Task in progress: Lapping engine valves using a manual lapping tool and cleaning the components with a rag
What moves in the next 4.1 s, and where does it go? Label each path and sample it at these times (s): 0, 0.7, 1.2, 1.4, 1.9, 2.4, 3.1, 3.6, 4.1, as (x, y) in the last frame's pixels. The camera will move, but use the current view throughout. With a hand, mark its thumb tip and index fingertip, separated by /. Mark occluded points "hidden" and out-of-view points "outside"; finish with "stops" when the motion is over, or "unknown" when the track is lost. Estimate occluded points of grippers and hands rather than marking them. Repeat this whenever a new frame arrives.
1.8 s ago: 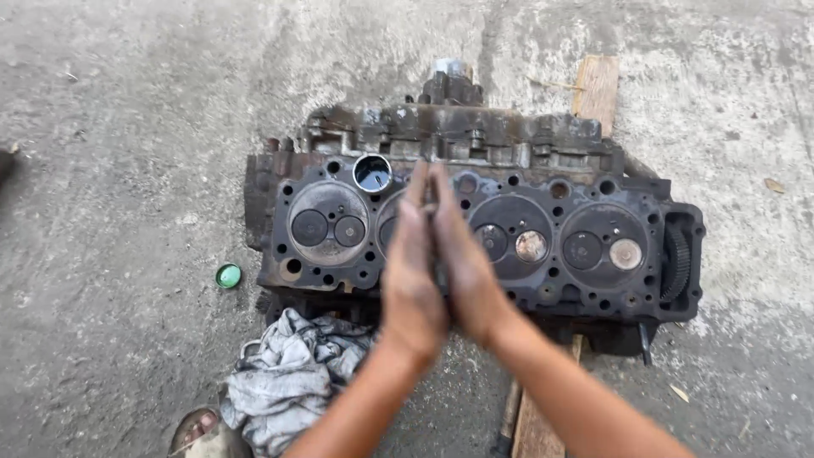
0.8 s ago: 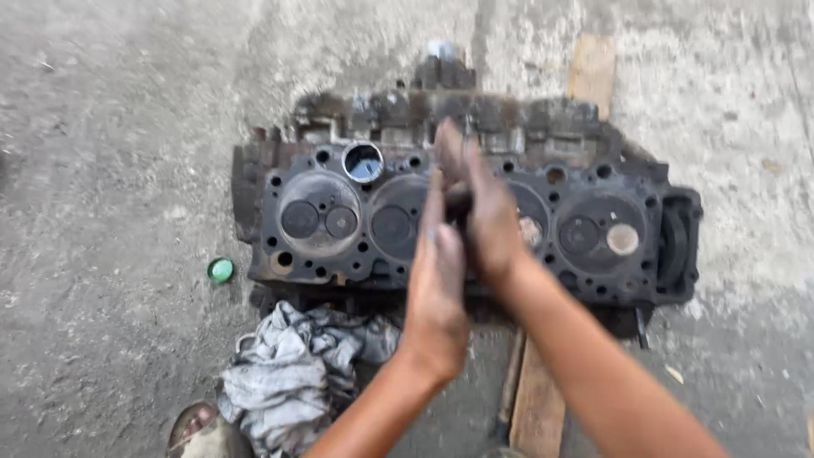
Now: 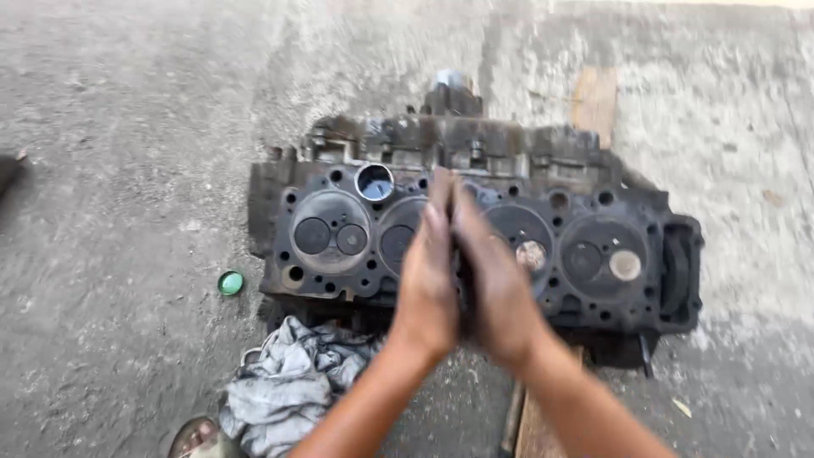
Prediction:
dark valve lapping stick with suction cup: (455, 248) (426, 220) (479, 200) (462, 211) (422, 240) (422, 235) (421, 229) (450, 213) (480, 197)
left hand: (435, 204)/(450, 167) (388, 163)/(401, 136) (482, 204)/(463, 150) (423, 158)/(425, 117) (459, 186)/(462, 138) (449, 172)/(452, 134) (462, 186)/(453, 143) (422, 156)/(430, 130) (464, 191)/(446, 145)
right hand: (455, 185)/(435, 146) (443, 226)/(425, 183) (489, 140)/(464, 119) (478, 145)/(455, 115) (467, 179)/(450, 136) (446, 170)/(431, 125) (470, 158)/(458, 117) (460, 195)/(439, 155) (473, 143)/(459, 107)

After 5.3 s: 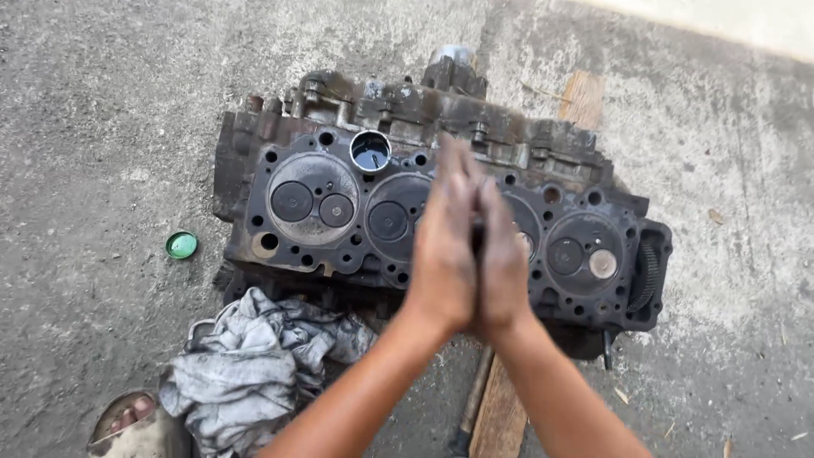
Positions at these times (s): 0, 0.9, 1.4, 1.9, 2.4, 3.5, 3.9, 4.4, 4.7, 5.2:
dark valve lapping stick with suction cup: (476, 229) (461, 243) (515, 221) (512, 227) (509, 233) (466, 233) (451, 234) stops
left hand: (456, 192)/(445, 154) (454, 190)/(449, 146) (521, 211)/(497, 166) (491, 173)/(489, 123) (509, 223)/(496, 171) (464, 166)/(466, 125) (513, 223)/(489, 173) (455, 161)/(454, 128) (458, 155)/(456, 122) (512, 216)/(495, 171)
right hand: (485, 174)/(442, 170) (498, 244)/(497, 188) (534, 162)/(534, 112) (508, 229)/(506, 175) (535, 171)/(526, 118) (499, 222)/(488, 171) (512, 186)/(502, 137) (482, 236)/(460, 179) (483, 235)/(462, 174) (510, 185)/(505, 143)

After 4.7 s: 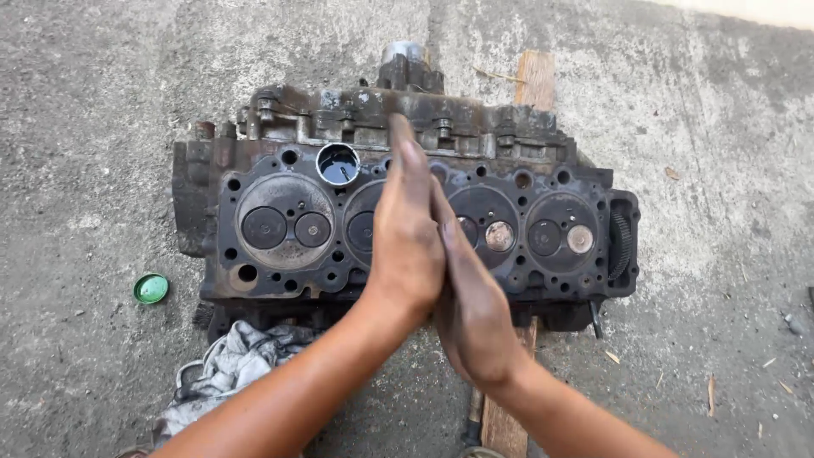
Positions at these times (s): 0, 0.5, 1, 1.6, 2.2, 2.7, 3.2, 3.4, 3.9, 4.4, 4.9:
dark valve lapping stick with suction cup: (411, 224) (410, 224) hidden hidden hidden (405, 230) (435, 222) (446, 220) (474, 212) (440, 223) (406, 233)
left hand: (408, 147)/(400, 111) (470, 200)/(446, 156) (441, 173)/(411, 119) (422, 173)/(406, 127) (422, 154)/(405, 114) (463, 214)/(452, 159) (442, 189)/(428, 143) (438, 179)/(421, 141) (477, 220)/(457, 158) (415, 161)/(403, 133) (450, 188)/(434, 142)
right hand: (445, 225)/(415, 164) (463, 169)/(452, 126) (476, 181)/(459, 135) (470, 182)/(448, 133) (455, 223)/(422, 173) (453, 235)/(425, 177) (481, 158)/(451, 124) (481, 157)/(453, 123) (483, 152)/(461, 116) (475, 172)/(452, 123) (481, 149)/(456, 123)

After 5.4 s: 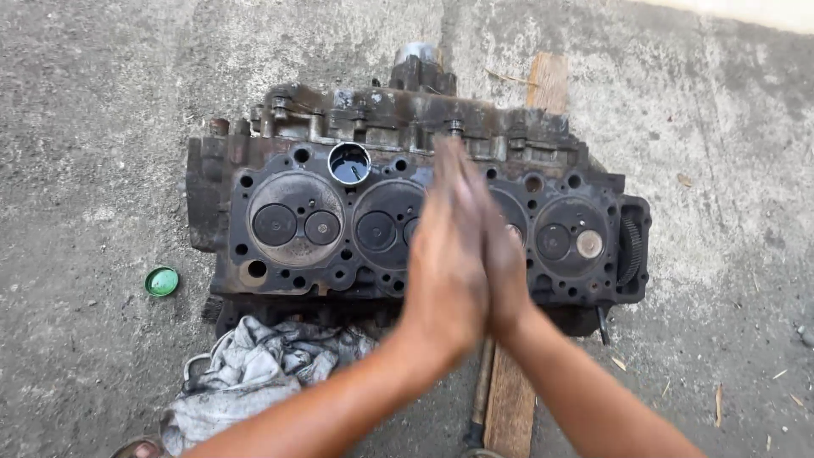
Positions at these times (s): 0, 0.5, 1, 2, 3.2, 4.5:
dark valve lapping stick with suction cup: (433, 230) (453, 221) (472, 212) (477, 215) (462, 213) (462, 239)
left hand: (458, 190)/(446, 143) (430, 171)/(418, 133) (476, 217)/(455, 162) (469, 209)/(461, 156) (485, 227)/(462, 168) (297, 411)/(305, 360)
right hand: (477, 217)/(442, 179) (478, 202)/(456, 159) (486, 130)/(463, 99) (504, 146)/(472, 113) (488, 154)/(472, 109) (465, 252)/(466, 221)

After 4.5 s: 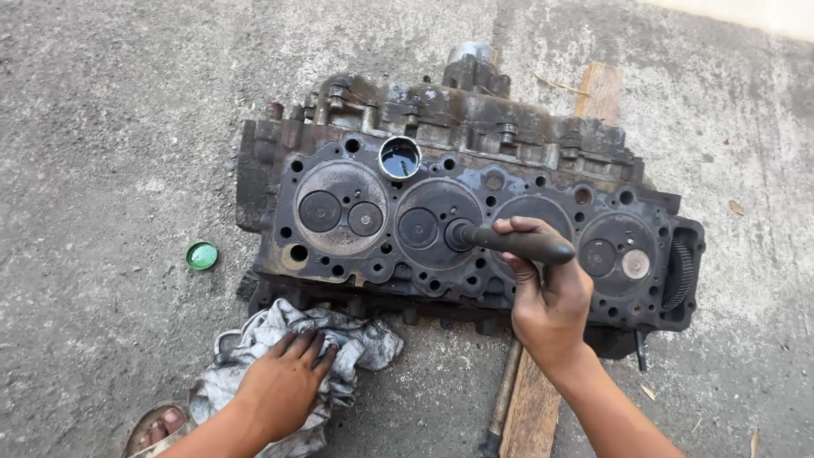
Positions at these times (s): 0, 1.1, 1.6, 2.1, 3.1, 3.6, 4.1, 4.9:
dark valve lapping stick with suction cup: (511, 242) (459, 230) (469, 230) (478, 231) (488, 229) (497, 233) (506, 237) (496, 249)
crumpled grey-white rag: (299, 360) (299, 360) (299, 360) (299, 360) (299, 360) (299, 360) (299, 360) (430, 268)
left hand: (317, 393)/(329, 344) (526, 196)/(515, 126) (508, 144)/(508, 112) (553, 217)/(541, 132) (543, 216)/(519, 163) (505, 158)/(492, 119) (543, 266)/(492, 188) (403, 280)/(387, 234)
right hand: (511, 255)/(519, 224) (538, 187)/(522, 123) (538, 226)/(511, 175) (577, 167)/(544, 122) (566, 169)/(552, 121) (538, 222)/(505, 175) (604, 162)/(556, 110) (569, 255)/(549, 226)

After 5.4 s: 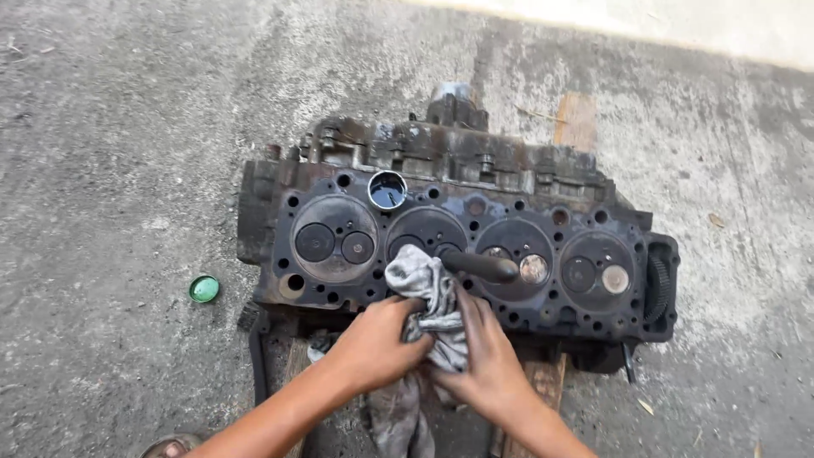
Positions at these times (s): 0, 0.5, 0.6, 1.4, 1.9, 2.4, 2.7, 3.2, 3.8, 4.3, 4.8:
dark valve lapping stick with suction cup: (478, 265) (478, 265) (478, 265) (478, 265) (478, 265) (478, 265) (478, 265) (478, 265) (522, 275) (460, 254) (532, 261)
crumpled grey-white rag: (417, 331) (482, 339) (470, 351) (462, 340) (467, 346) (451, 368) (445, 357) (429, 359) outside stops
left hand: (422, 343)/(420, 320) (344, 365)/(359, 313) (334, 377)/(356, 316) (315, 367)/(337, 333) (324, 349)/(354, 305) (320, 356)/(353, 313) (324, 356)/(355, 309) (320, 360)/(354, 315) (541, 247)/(519, 203) (453, 177)/(468, 156) (554, 279)/(530, 219)
right hand: (433, 370)/(455, 286) (494, 295)/(480, 258) (485, 317)/(475, 290) (480, 324)/(480, 315) (479, 312)/(465, 288) (462, 330)/(453, 301) (469, 301)/(474, 285) (414, 308)/(427, 276) (551, 240)/(528, 189) (487, 281)/(497, 219) (574, 205)/(553, 159)

